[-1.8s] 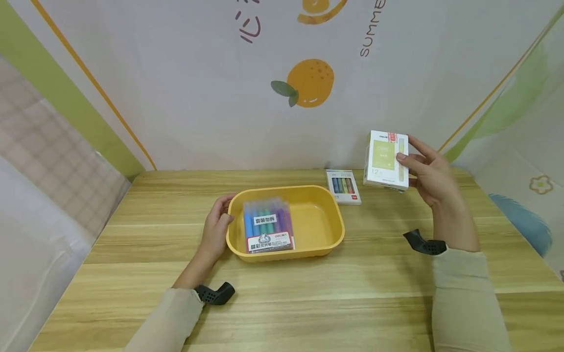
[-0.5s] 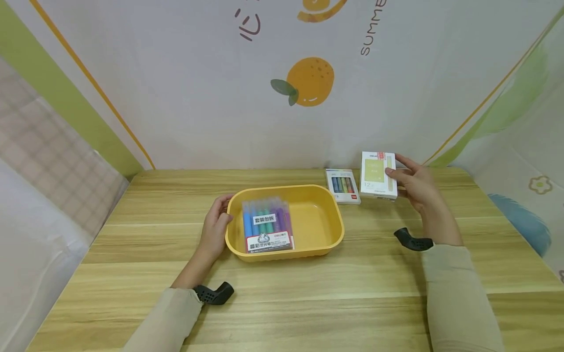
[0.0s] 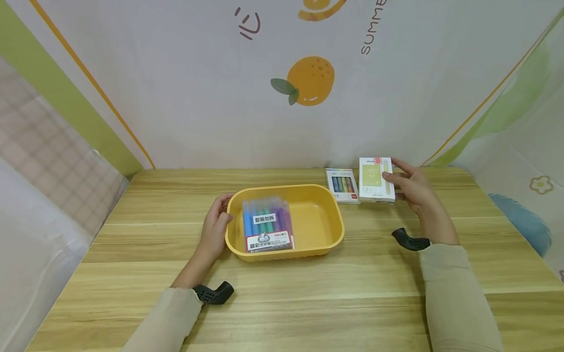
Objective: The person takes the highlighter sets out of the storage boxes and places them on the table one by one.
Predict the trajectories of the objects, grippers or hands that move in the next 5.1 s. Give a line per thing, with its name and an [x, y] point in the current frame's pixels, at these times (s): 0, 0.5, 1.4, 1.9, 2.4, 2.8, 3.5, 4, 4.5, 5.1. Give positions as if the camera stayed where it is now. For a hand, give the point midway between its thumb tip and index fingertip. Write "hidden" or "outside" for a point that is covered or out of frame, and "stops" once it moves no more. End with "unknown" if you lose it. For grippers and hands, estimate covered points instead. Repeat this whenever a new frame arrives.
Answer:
right hand: [385, 165] [383, 169] [382, 172] [382, 174] [381, 176] stops

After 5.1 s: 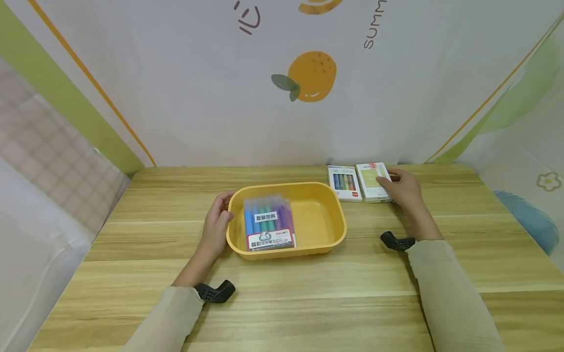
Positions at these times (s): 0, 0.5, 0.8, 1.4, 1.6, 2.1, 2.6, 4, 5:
right hand: [379, 173] [378, 174] [378, 175] [378, 176] [380, 173] [379, 167] [374, 163] [310, 164] [291, 188]

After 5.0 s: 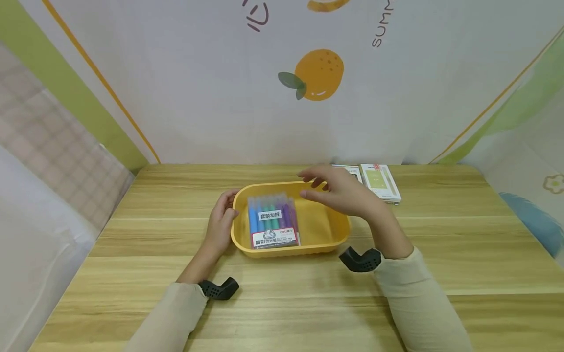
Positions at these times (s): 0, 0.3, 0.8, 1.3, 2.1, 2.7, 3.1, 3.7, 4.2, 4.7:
right hand: [296, 187] [294, 190] [291, 195] [291, 199] [290, 199] [288, 203] [282, 208] stops

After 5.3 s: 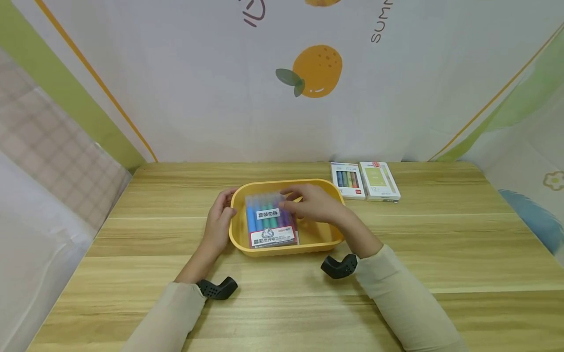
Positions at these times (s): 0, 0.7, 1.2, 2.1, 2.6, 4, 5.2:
right hand: [275, 202] [277, 194] [280, 192] [277, 194] stops

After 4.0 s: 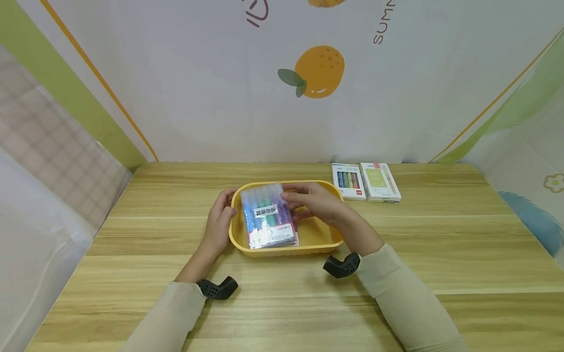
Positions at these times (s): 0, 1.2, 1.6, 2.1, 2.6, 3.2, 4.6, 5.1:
clear pack of blue, green and purple highlighters: [269, 216] [269, 215] [269, 214] [269, 214] [270, 214] [269, 214] [271, 209] [275, 202]
right hand: [277, 192] [276, 195] [277, 195] [277, 195] [277, 195] [277, 194] [281, 189] [286, 181]

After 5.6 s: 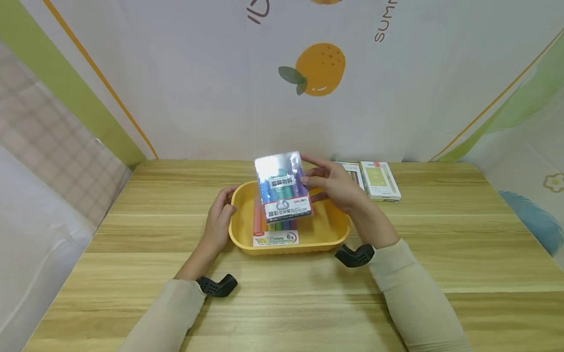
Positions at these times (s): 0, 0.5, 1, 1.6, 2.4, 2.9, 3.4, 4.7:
clear pack of blue, green and purple highlighters: [283, 188] [292, 179] [303, 171] [317, 162] [333, 153] [333, 159] [350, 163] [400, 161]
right hand: [296, 167] [307, 159] [319, 152] [334, 144] [350, 138] [350, 143] [366, 147] [419, 151]

